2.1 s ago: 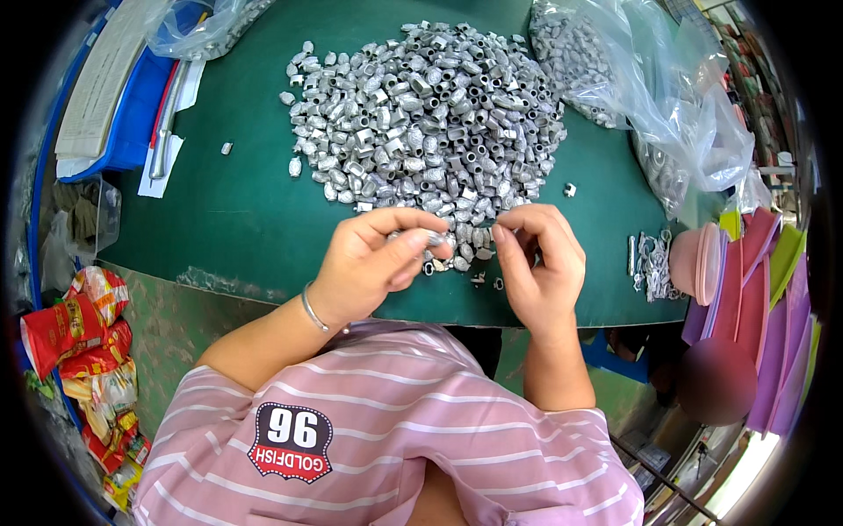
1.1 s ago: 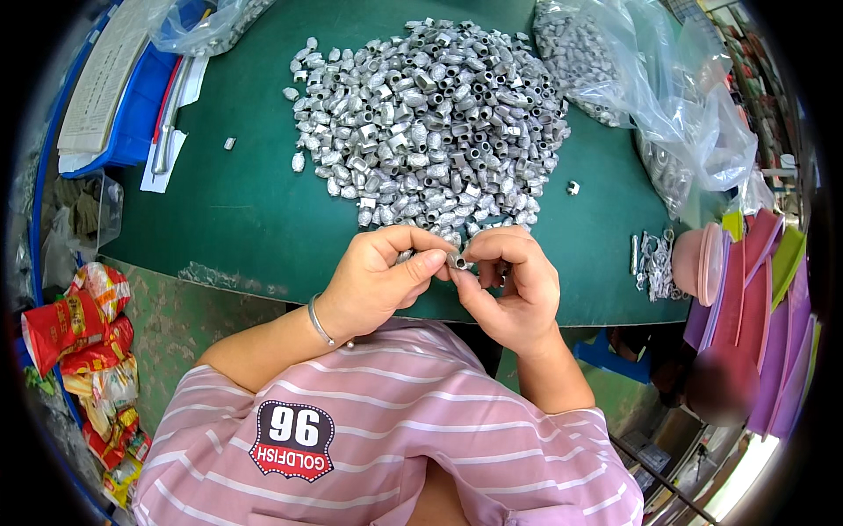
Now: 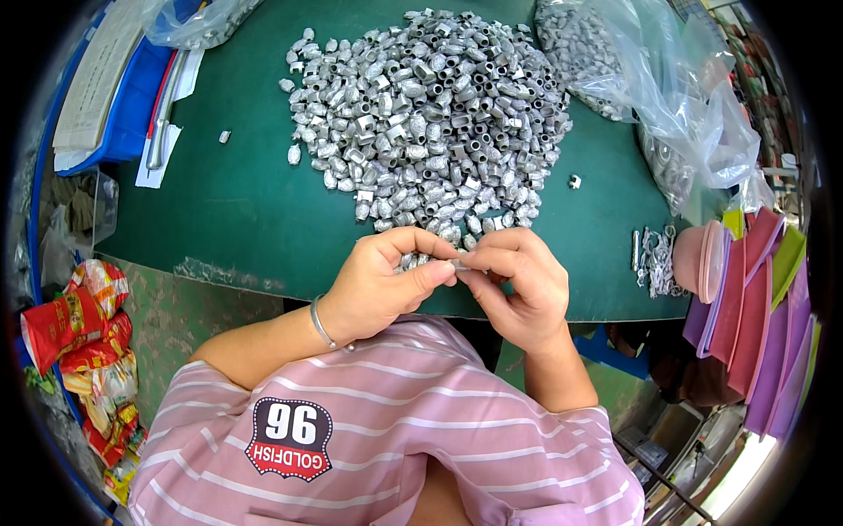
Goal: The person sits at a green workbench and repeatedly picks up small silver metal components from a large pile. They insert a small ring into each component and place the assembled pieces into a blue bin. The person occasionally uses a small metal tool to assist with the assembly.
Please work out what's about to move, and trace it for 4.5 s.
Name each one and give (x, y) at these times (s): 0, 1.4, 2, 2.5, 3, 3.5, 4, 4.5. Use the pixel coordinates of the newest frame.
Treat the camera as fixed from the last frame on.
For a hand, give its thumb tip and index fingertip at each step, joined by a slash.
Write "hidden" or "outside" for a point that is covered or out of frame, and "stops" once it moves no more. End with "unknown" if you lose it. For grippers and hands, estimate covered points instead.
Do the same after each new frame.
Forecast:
handful of silver metal components: (414, 262) (426, 278) (413, 289) (416, 289) (414, 269) (416, 277) (416, 265) (412, 289)
silver metal component: hidden hidden hidden (486, 236) (460, 269) hidden hidden hidden
silver metal component: hidden hidden hidden hidden hidden (470, 224) (461, 258) hidden
left hand: (447, 266)/(455, 259) (453, 281)/(458, 283) (428, 259)/(450, 271) (434, 259)/(446, 271) (441, 260)/(455, 266) (437, 253)/(441, 265) (443, 266)/(450, 266) (421, 249)/(445, 268)
right hand: (466, 268)/(471, 254) (478, 277)/(479, 271) (496, 237)/(506, 218) (489, 246)/(496, 230) (463, 279)/(479, 255) (479, 231)/(485, 222) (471, 264)/(477, 251) (486, 255)/(485, 239)

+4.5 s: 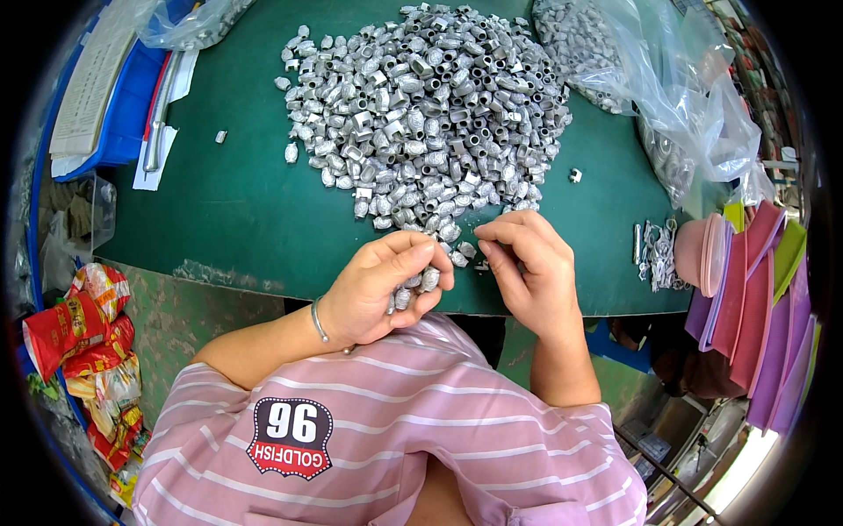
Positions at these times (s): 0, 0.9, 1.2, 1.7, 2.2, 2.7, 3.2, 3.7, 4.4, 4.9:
handful of silver metal components: (412, 287) (410, 271) (410, 282) (404, 294) (414, 282) (403, 295) (373, 293) stops
silver metal component: hidden hidden hidden hidden hidden hidden (466, 247) (495, 236) hidden hidden
silver metal component: hidden hidden hidden hidden hidden hidden hidden hidden (455, 243) (504, 226)
left hand: (420, 247)/(445, 266) (442, 269)/(447, 274) (435, 263)/(445, 269) (423, 255)/(430, 271) (439, 266)/(442, 272) (418, 253)/(432, 271) (378, 258)/(389, 273) unknown
right hand: (486, 251)/(486, 235) (469, 276)/(472, 267) (467, 280)/(483, 263) (463, 270)/(468, 254) (463, 281)/(470, 264) (482, 248)/(484, 238) (465, 250)/(465, 237) (513, 228)/(491, 218) (467, 246)/(467, 232) (521, 223)/(505, 202)

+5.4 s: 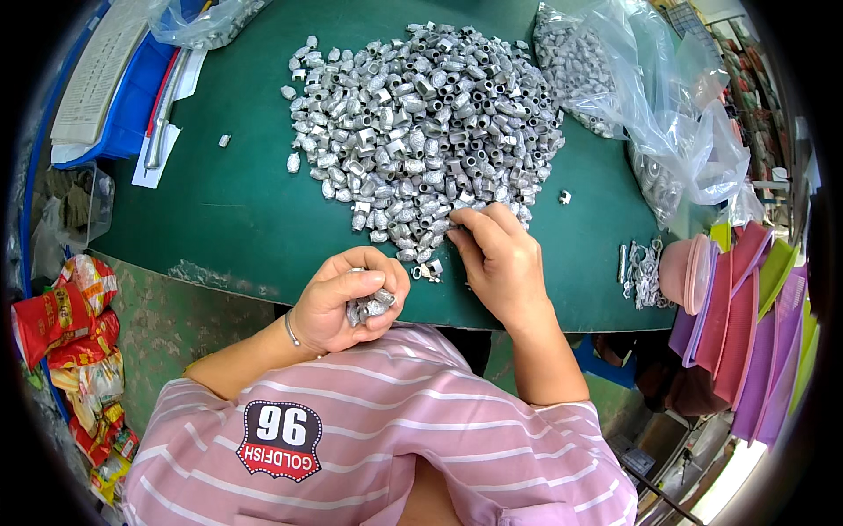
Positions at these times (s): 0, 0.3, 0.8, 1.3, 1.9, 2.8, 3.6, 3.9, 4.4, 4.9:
handful of silver metal components: (370, 305) (371, 306) (369, 305) (370, 306) (369, 306) (371, 305) (374, 298) (466, 236) (638, 147) hidden
silver metal component: (454, 226) (460, 233) (491, 239) (500, 245) hidden hidden hidden hidden hidden hidden
left hand: (374, 272)/(387, 286) (375, 273)/(388, 287) (374, 273)/(386, 287) (376, 272)/(388, 288) (376, 272)/(387, 288) (376, 268)/(387, 285) (378, 259)/(393, 277) (426, 209)/(428, 207) (479, 221)/(488, 212) (402, 278)/(409, 252)
right hand: (460, 232)/(463, 221) (469, 238)/(472, 225) (508, 235)/(494, 218) (474, 239)/(472, 232) (462, 255)/(467, 234) (438, 260)/(429, 242) (500, 241)/(484, 238) (486, 209)/(467, 197) (657, 128)/(647, 116) (577, 177)/(579, 170)

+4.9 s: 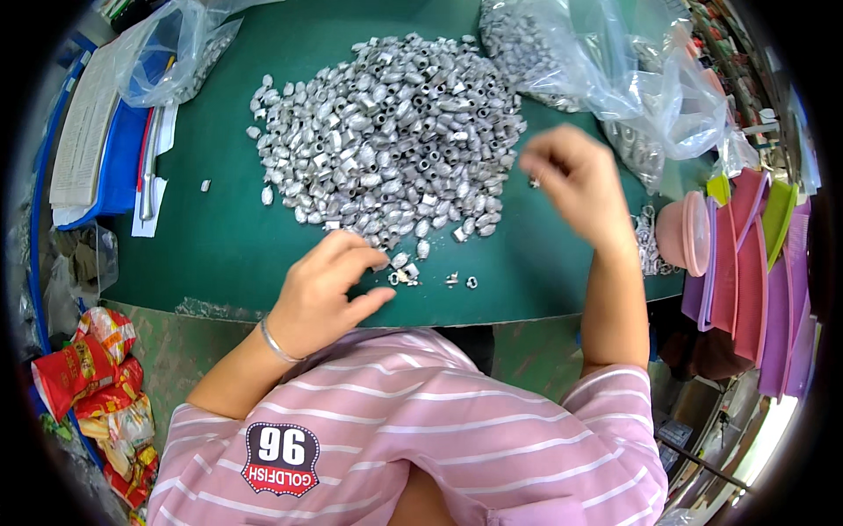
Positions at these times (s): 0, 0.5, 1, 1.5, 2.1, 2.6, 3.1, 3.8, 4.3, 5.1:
square silver metal component: hidden (421, 264) (417, 271) (425, 260) (414, 269) (426, 277) (411, 269) (372, 281) hidden hidden
few silver metal components: hidden hidden hidden hidden hidden hidden hidden hidden (400, 272) (346, 259)
left hand: (381, 285)/(381, 260) (409, 265)/(409, 252) (409, 276)/(417, 263) (414, 263)/(418, 254) (403, 268)/(408, 256) (414, 288)/(412, 262) (396, 272)/(407, 249) (413, 285)/(409, 279) (400, 278)/(397, 260) (370, 256)/(370, 252)
right hand: (535, 158)/(537, 150) (485, 258)/(481, 247) (455, 252)/(446, 234) (429, 274)/(440, 239) (420, 279)/(428, 256) (431, 283)/(434, 266) (437, 281)/(430, 272) (425, 294)/(434, 286) (422, 261)/(422, 251) (404, 256)/(416, 242)

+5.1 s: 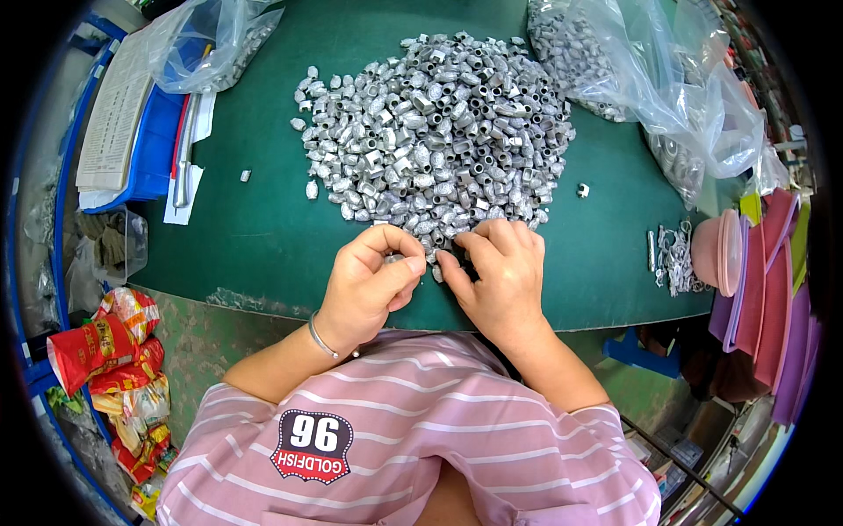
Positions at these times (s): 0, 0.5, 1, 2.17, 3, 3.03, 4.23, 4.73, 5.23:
few silver metal components: (393, 259) (397, 262) hidden hidden (280, 348) (276, 351) (352, 252) stops
silver metal component: hidden hidden hidden hidden (508, 251) (510, 251) (549, 208) hidden hidden
angular silver metal piece: (582, 191) (582, 191) (582, 191) (582, 191) (582, 191) (582, 191) (582, 191) (582, 191) (567, 206)
left hand: (418, 257)/(417, 254) (423, 264)/(421, 257) (448, 280)/(450, 259) (425, 247)/(422, 253) (273, 520)/(315, 484) (324, 442)/(347, 399) (388, 244)/(388, 242) stops
right hand: (449, 259)/(463, 245) (457, 255)/(469, 248) (461, 280)/(464, 259) (499, 225)/(488, 202) (503, 265)/(517, 235) (504, 266)/(519, 239) (551, 221)/(550, 194) (588, 194)/(585, 193) (581, 193)/(567, 189)

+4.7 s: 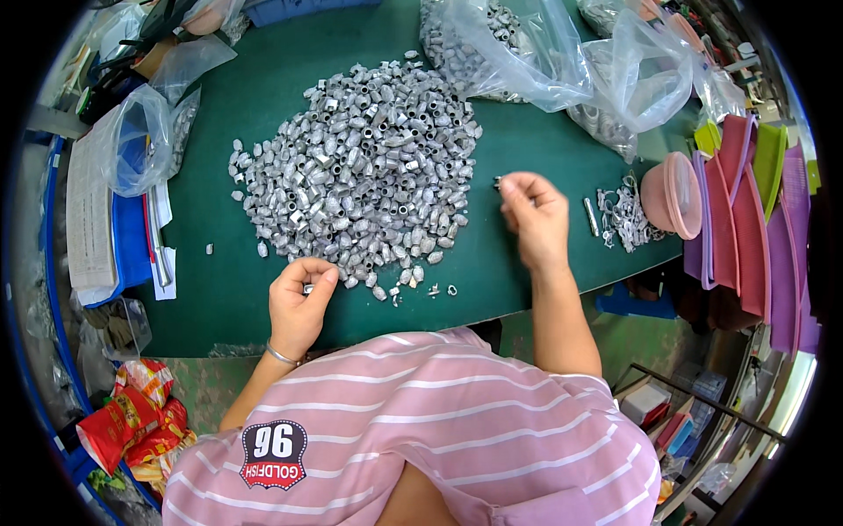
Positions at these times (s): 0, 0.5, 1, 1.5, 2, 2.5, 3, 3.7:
angular silver metal piece: (499, 183) (483, 204) (491, 244) hidden hidden hidden hidden hidden
silver metal component: hidden hidden hidden (413, 215) (441, 235) hidden hidden hidden
right hand: (503, 186)/(502, 185) (492, 189)/(479, 189) (480, 204)/(478, 219) (422, 223)/(420, 207) (452, 204)/(427, 200) (478, 188)/(471, 198) (460, 194)/(463, 182) (451, 204)/(459, 193)

